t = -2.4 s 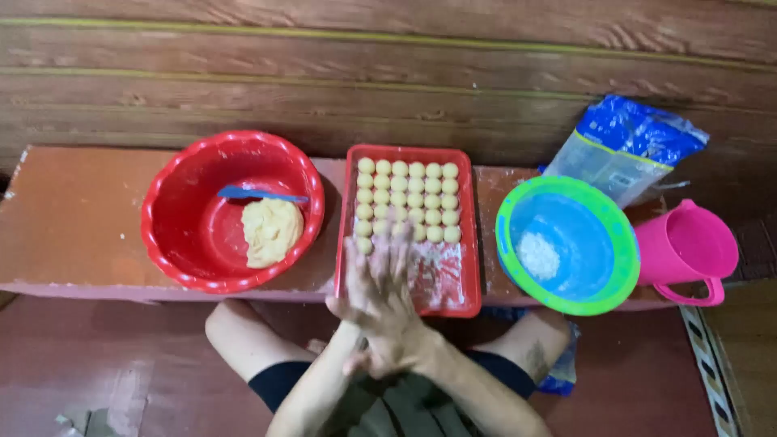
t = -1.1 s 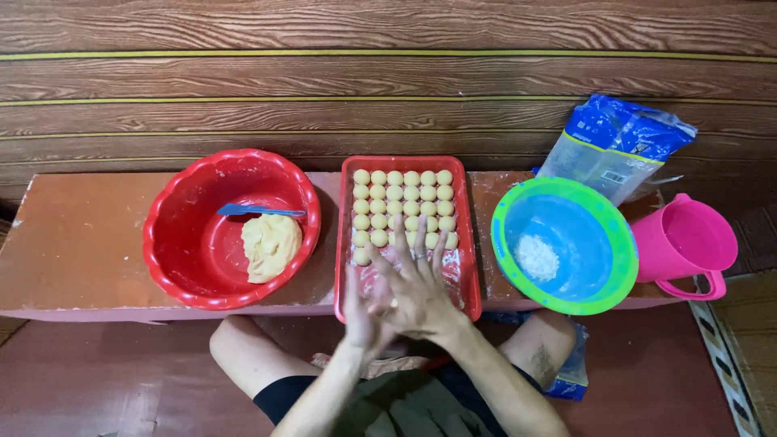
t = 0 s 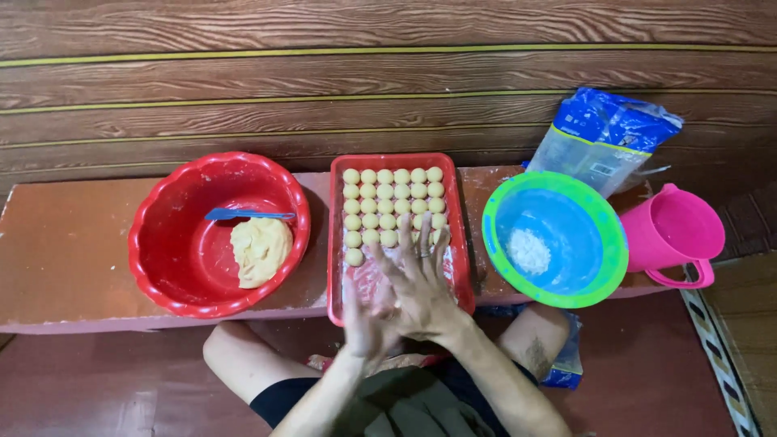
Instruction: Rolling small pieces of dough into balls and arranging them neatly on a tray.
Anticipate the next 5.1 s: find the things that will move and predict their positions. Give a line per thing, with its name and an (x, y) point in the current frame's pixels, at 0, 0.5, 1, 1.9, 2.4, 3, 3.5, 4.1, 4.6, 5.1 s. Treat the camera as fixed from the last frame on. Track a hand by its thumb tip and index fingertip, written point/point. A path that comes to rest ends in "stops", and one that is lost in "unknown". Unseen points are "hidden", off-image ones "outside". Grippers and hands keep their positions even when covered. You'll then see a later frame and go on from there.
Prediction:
left hand: (346, 277)/(395, 253) (313, 264)/(369, 224) (309, 267)/(375, 234) (350, 273)/(418, 272) (315, 260)/(370, 227) (343, 278)/(404, 268) (320, 268)/(376, 235) (348, 312)/(371, 254) (324, 268)/(387, 248) (314, 307)/(347, 256)
right hand: (379, 324)/(374, 246) (358, 367)/(336, 292) (334, 378)/(311, 314) (363, 324)/(365, 246) (329, 336)/(323, 269) (356, 320)/(353, 247) (345, 357)/(335, 288) (356, 333)/(352, 262) (355, 321)/(350, 267) (341, 379)/(316, 307)

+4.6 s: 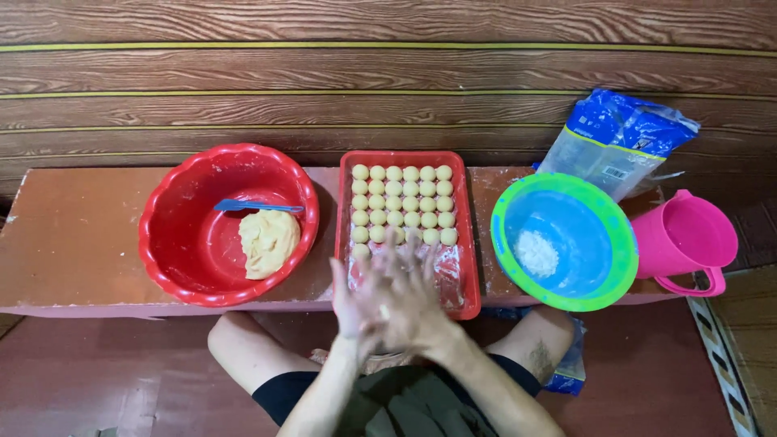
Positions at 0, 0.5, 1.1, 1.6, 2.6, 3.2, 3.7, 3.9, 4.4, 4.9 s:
left hand: (330, 261)/(393, 243) (320, 299)/(354, 249) (312, 260)/(367, 221) (330, 265)/(391, 235) (341, 264)/(391, 235) (315, 255)/(366, 218) (347, 280)/(358, 253) (314, 273)/(365, 223) (357, 273)/(411, 249) (316, 259)/(376, 226)
right hand: (359, 315)/(356, 261) (346, 371)/(323, 298) (360, 368)/(348, 294) (349, 343)/(345, 271) (348, 374)/(324, 303) (336, 376)/(311, 303) (349, 330)/(345, 262) (331, 373)/(311, 311) (373, 312)/(375, 243) (354, 341)/(356, 269)

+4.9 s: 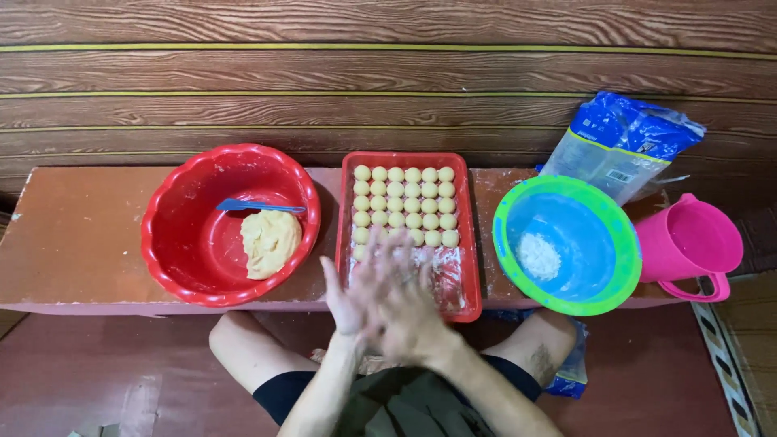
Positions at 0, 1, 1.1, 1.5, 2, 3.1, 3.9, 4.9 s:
small piece of pale dough: hidden hidden hidden hidden hidden hidden (402, 302) (381, 282)
left hand: (320, 258)/(380, 225) (346, 270)/(407, 250) (313, 255)/(377, 221) (319, 255)/(371, 219) (328, 257)/(379, 238) (373, 277)/(411, 255) (341, 269)/(406, 259) (343, 261)/(407, 247)
right hand: (357, 341)/(360, 269) (366, 320)/(360, 251) (347, 345)/(333, 283) (340, 358)/(328, 285) (341, 361)/(330, 297) (405, 299)/(407, 252) (374, 318)/(388, 237) (346, 308)/(343, 250)

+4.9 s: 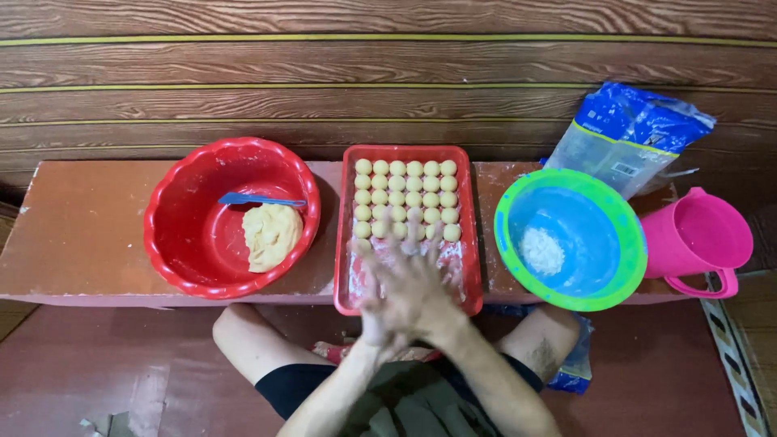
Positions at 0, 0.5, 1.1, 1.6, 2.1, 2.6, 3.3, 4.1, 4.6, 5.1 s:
small piece of pale dough: (387, 278) (377, 269) (422, 272) (407, 267) (409, 265) (412, 266) (416, 261) (420, 257) (417, 264) (415, 277)
left hand: (349, 257)/(413, 244) (335, 234)/(374, 214) (392, 274)/(384, 241) (388, 271)/(388, 255) (385, 282)/(392, 268) (387, 275)/(392, 269) stops
right hand: (352, 304)/(350, 246) (424, 250)/(430, 214) (414, 282)/(421, 261) (415, 270)/(424, 266) (411, 271)/(433, 262) (425, 259)/(435, 268) (414, 273)/(414, 278) (413, 280)/(417, 292) (414, 281)/(408, 281) (423, 265)/(419, 253)

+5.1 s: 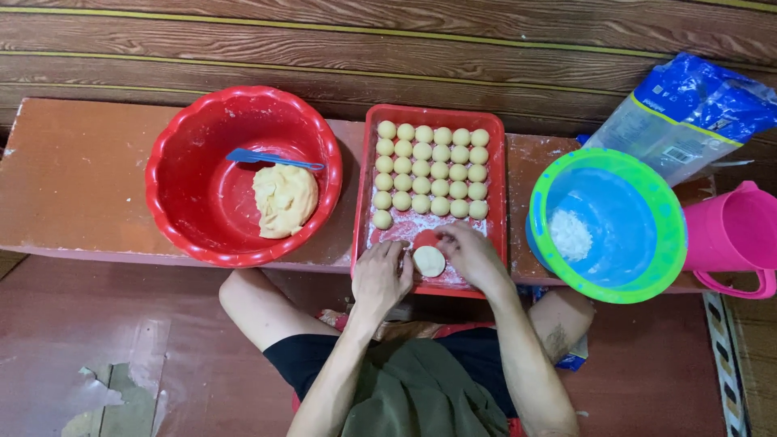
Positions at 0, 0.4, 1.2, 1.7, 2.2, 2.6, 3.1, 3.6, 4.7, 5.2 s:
small piece of pale dough: (429, 261) (431, 263) (443, 247) (445, 251) (447, 255) (441, 256) (438, 203) (427, 193) (426, 203) (427, 204)
left hand: (407, 255)/(408, 247) (407, 256)/(410, 249) (410, 254)/(410, 248) (409, 256)/(409, 248) (411, 260)/(410, 252) (425, 267)/(424, 238) (437, 198)/(436, 198) (429, 196)/(424, 186) stops
right hand: (438, 249)/(435, 235) (436, 266)/(432, 245) (443, 263)/(445, 270) (437, 269)/(434, 279) (461, 246)/(456, 235) (444, 257)/(448, 244) (437, 205)/(450, 179) (432, 194)/(445, 175) (426, 197)/(441, 173) (427, 201)/(443, 174)

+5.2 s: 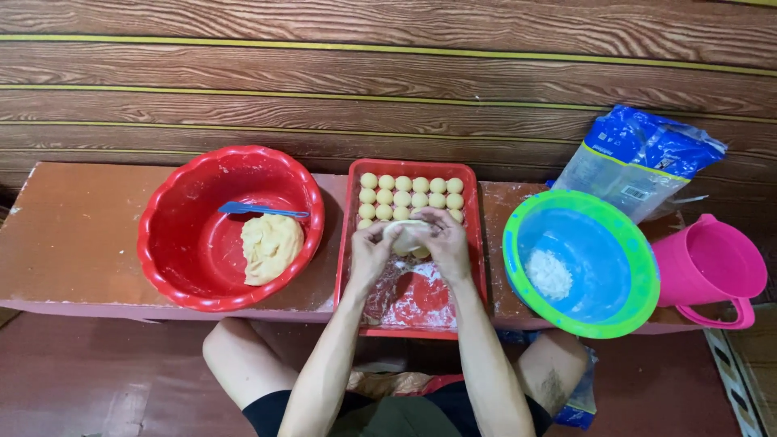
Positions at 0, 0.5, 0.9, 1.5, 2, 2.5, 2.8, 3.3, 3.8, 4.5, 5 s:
left hand: (404, 225)/(403, 224) (406, 230)/(400, 219) (401, 229)/(400, 220) (405, 227)/(402, 223) (402, 227)/(400, 223) (404, 227)/(401, 222) (400, 225)/(396, 218) (394, 224)/(396, 220) (398, 226)/(400, 223) (397, 223)/(405, 227) (379, 210)/(394, 214)
right hand: (407, 233)/(421, 207) (418, 226)/(431, 206) (416, 227)/(430, 207) (415, 225)/(427, 207) (415, 226)/(428, 205) (413, 229)/(428, 205) (414, 229)/(426, 207) (413, 234)/(422, 209) (412, 235)/(424, 211) (408, 234)/(420, 207) (414, 217)/(412, 211)

